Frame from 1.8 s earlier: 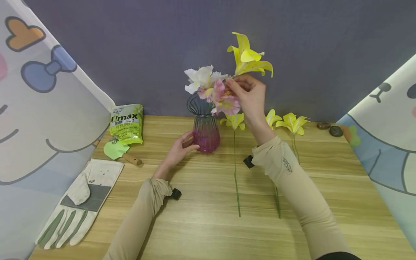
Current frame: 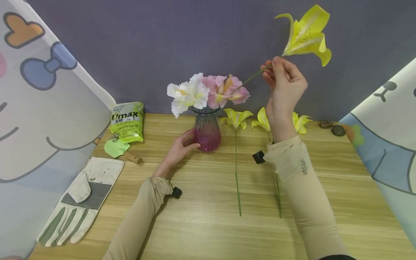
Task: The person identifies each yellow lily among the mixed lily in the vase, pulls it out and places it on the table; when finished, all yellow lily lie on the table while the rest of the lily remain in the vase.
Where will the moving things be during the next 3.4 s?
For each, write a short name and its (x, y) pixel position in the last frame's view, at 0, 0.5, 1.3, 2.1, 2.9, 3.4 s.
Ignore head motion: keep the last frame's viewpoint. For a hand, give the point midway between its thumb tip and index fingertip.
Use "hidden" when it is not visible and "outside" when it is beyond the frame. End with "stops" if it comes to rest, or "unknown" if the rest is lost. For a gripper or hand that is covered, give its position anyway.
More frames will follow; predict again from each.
yellow lily: (306, 38) (326, 44) (362, 62) (382, 73) (359, 74) (343, 109)
right hand: (276, 54) (296, 56) (330, 66) (353, 75) (349, 93) (348, 127)

